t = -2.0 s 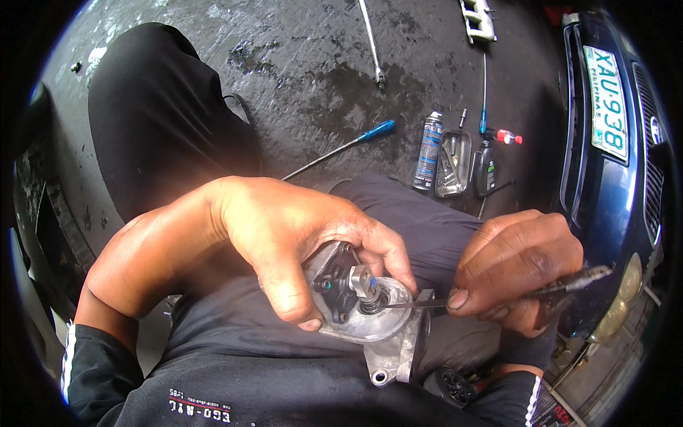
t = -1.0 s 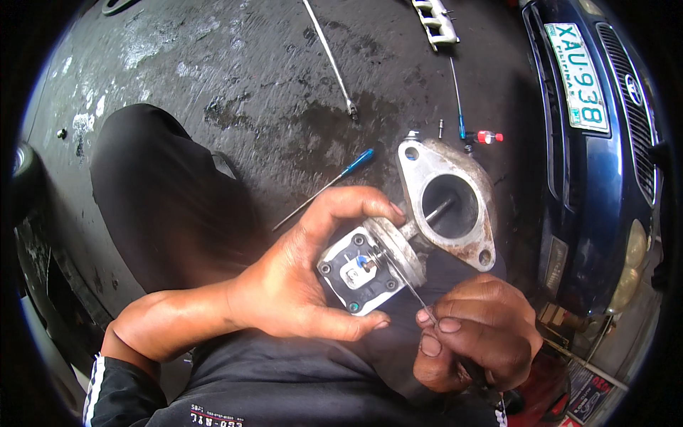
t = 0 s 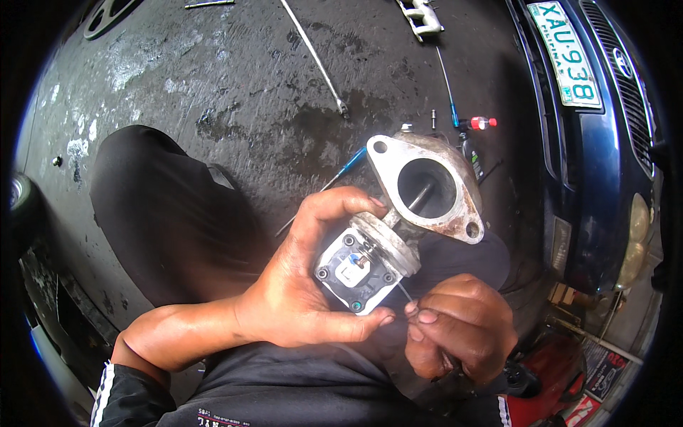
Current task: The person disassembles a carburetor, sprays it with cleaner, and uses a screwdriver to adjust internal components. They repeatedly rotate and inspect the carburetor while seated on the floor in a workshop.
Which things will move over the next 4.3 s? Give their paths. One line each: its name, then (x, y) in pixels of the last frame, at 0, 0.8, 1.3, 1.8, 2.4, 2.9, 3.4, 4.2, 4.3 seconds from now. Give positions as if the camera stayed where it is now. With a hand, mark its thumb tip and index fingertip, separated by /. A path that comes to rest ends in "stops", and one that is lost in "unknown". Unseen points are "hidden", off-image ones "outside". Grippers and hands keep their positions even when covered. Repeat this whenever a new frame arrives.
metal carburetor valve body: (395, 224) (398, 221) (401, 216) (404, 212) (397, 212) (394, 211) (393, 212) stops
thin metal pick tool: (424, 317) (429, 315) (429, 315) (434, 314) (441, 318) (436, 310) (442, 313) (453, 316) (449, 315)
left hand: (380, 322)/(369, 201) (376, 295)/(386, 217) (368, 287)/(397, 221) (362, 293)/(395, 220) (362, 285)/(366, 199) (362, 282)/(356, 200) (360, 282)/(360, 203) stops
right hand: (400, 322)/(414, 317) (406, 323)/(422, 317) (409, 324)/(421, 317) (416, 315)/(419, 315) (423, 314)/(419, 303) (426, 302)/(418, 299) (424, 305)/(416, 293) (429, 302)/(424, 301) (429, 299)/(423, 298)

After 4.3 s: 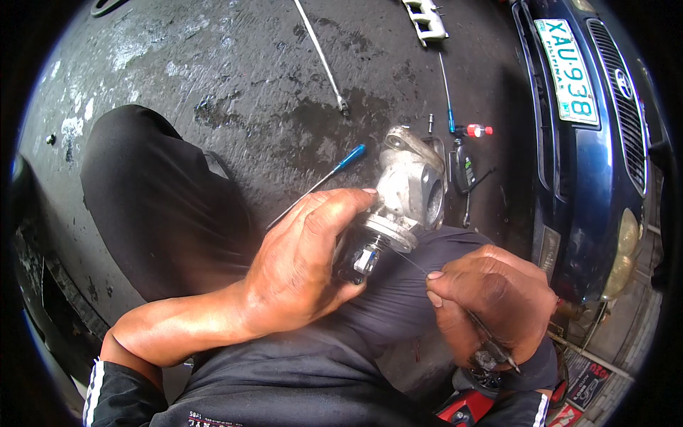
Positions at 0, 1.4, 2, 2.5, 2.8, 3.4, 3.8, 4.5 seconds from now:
metal carburetor valve body: (398, 206) (400, 204) (389, 196) (392, 203) (390, 201) (382, 197) (377, 202) (366, 195)
thin metal pick tool: (457, 302) (450, 291) (461, 293) (454, 304) (450, 308) (424, 291) (420, 307) (403, 283)
left hand: (357, 273)/(372, 193) (352, 266)/(377, 191) (368, 262)/(356, 173) (377, 288)/(356, 181) (375, 295)/(354, 172) (372, 289)/(351, 169) (365, 287)/(340, 168) (360, 278)/(331, 167)
right hand: (435, 288)/(433, 283) (424, 302)/(413, 264) (435, 289)/(442, 278) (433, 298)/(447, 292) (431, 307)/(444, 297) (395, 288)/(410, 268) (400, 283)/(406, 272) (377, 293)/(394, 267)

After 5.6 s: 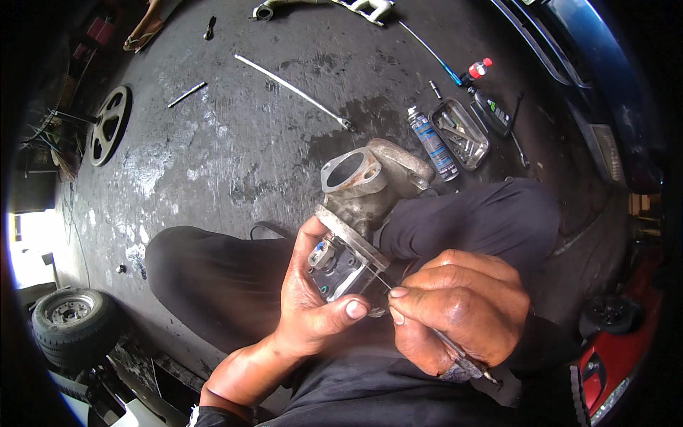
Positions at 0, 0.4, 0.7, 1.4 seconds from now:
metal carburetor valve body: (355, 222) (359, 224) (359, 220) (384, 233)
thin metal pick tool: (425, 320) (409, 313) (408, 299) (458, 223)
left hand: (365, 305)/(339, 209) (374, 307)/(337, 208) (380, 299)/(331, 209) (416, 314)/(365, 214)
right hand: (403, 313)/(397, 291) (388, 302)/(385, 285) (389, 287)/(389, 268) (441, 225)/(436, 205)

